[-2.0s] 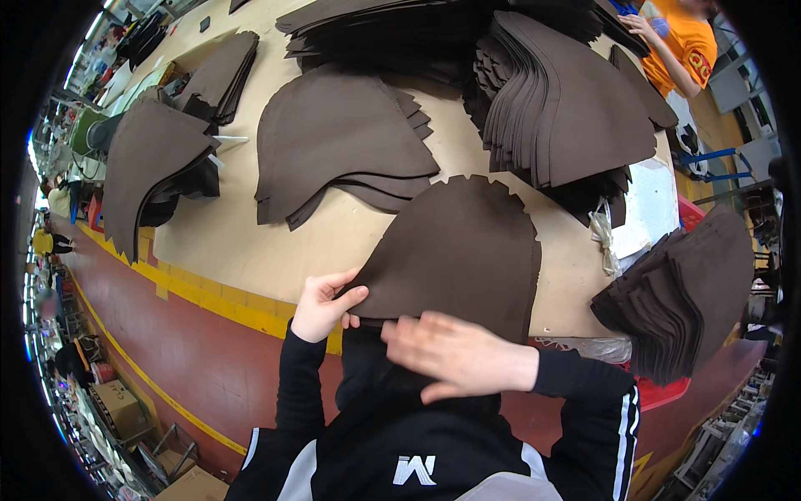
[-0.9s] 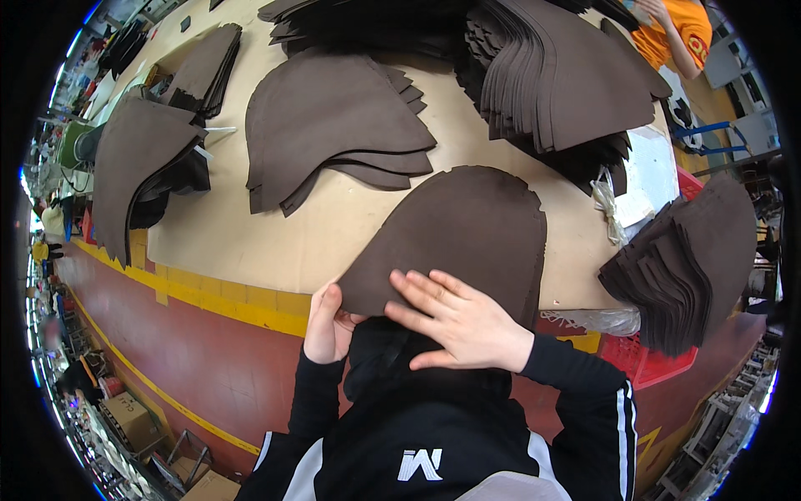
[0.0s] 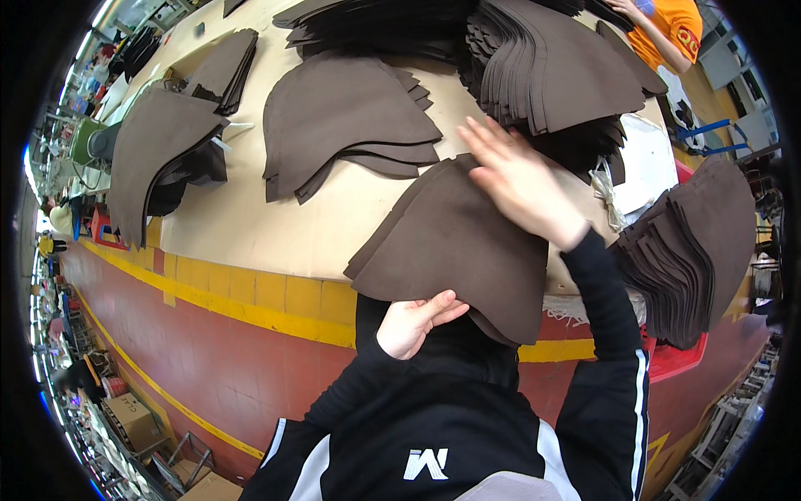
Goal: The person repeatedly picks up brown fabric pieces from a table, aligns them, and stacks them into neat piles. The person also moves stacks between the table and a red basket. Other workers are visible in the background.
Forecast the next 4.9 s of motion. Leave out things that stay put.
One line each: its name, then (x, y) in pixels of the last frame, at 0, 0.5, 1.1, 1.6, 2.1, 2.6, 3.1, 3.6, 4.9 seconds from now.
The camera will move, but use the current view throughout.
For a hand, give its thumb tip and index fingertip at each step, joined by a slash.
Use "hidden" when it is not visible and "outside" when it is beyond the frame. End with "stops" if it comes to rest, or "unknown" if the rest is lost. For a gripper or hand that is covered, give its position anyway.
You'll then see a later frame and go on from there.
brown fabric piece: (461, 244) (466, 232) (223, 142) (150, 136) stops
brown fabric piece: hidden hidden (450, 242) (450, 242) (464, 230) (454, 242) (392, 201) (462, 233) (326, 103)
left hand: (448, 294)/(455, 278) (448, 293)/(439, 258) (238, 216)/(247, 203) (386, 281)/(376, 243) (378, 275)/(364, 234) (364, 272)/(361, 248) (297, 245)/(293, 209) (379, 271)/(374, 247) (253, 174)/(232, 153)
right hand: (472, 174)/(463, 133) (429, 363)/(373, 315) (550, 272)/(527, 197) (468, 217)/(460, 159) (458, 383)/(418, 340) (460, 313)/(460, 240) (512, 310)/(495, 268) (447, 313)/(415, 282) (463, 338)/(442, 273)

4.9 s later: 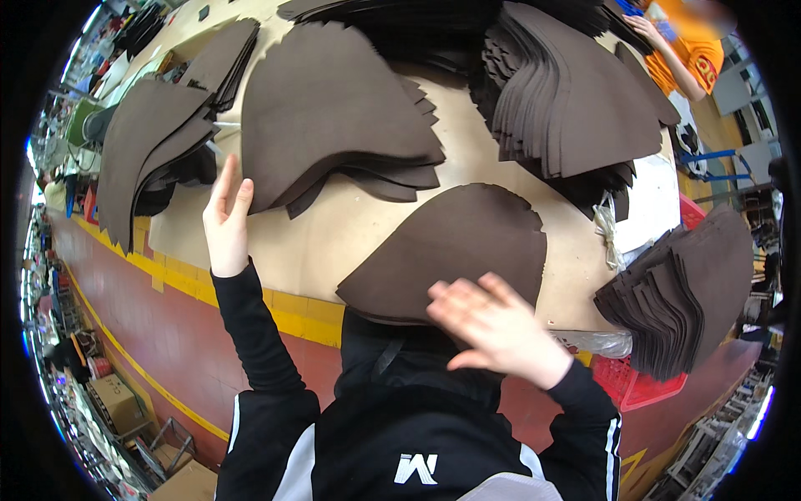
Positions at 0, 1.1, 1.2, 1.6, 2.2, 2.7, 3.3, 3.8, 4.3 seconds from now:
brown fabric piece: (457, 261) (396, 206) (342, 136) (329, 129) hidden hidden hidden hidden hidden
brown fabric piece: hidden (490, 289) (490, 289) (450, 266) (334, 120) (334, 120) hidden hidden hidden
brown fabric piece: hidden hidden hidden hidden (456, 263) (454, 267) (331, 129) (331, 129) hidden
brown fabric piece: hidden hidden hidden hidden hidden hidden (458, 261) (454, 265) (329, 144)
left hand: (246, 182)/(225, 155) (280, 213)/(273, 194) (239, 182)/(230, 166) (381, 270)/(370, 235) (257, 183)/(233, 160) (392, 278)/(376, 246) (254, 180)/(234, 155) (383, 265)/(367, 243) (263, 185)/(240, 162)
right hand: (450, 366)/(434, 302) (506, 305)/(524, 228) (471, 341)/(466, 277) (471, 261)/(463, 214) (461, 335)/(451, 279) (495, 236)/(499, 186) (443, 359)/(431, 300) (506, 245)/(523, 187) (448, 346)/(438, 288)

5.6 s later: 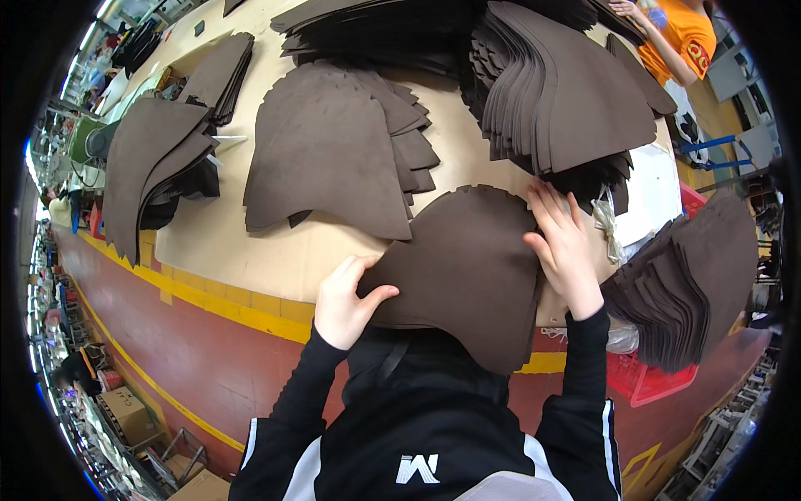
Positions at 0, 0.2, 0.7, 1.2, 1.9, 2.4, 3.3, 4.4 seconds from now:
brown fabric piece: (463, 271) (463, 277) (319, 165) (319, 165) hidden hidden hidden hidden
brown fabric piece: hidden hidden (457, 270) (475, 272) (317, 158) hidden hidden hidden
brown fabric piece: hidden hidden hidden hidden (458, 268) (293, 156) hidden hidden
brown fabric piece: hidden hidden hidden hidden hidden (468, 263) (325, 166) hidden
brown fabric piece: hidden hidden hidden hidden hidden hidden (463, 271) (331, 154)
left hand: (391, 286)/(377, 263) (382, 287)/(376, 270) (281, 214)/(274, 198) (381, 284)/(391, 264) (379, 269)/(370, 248) (220, 194)/(210, 181) (239, 209)/(222, 191) (238, 194)/(223, 180)
right hand: (515, 243)/(527, 193) (519, 310)/(526, 240) (472, 281)/(467, 231) (543, 282)/(551, 227) (511, 213)/(503, 181) (459, 342)/(443, 306) (480, 328)/(466, 295) (442, 338)/(420, 310)

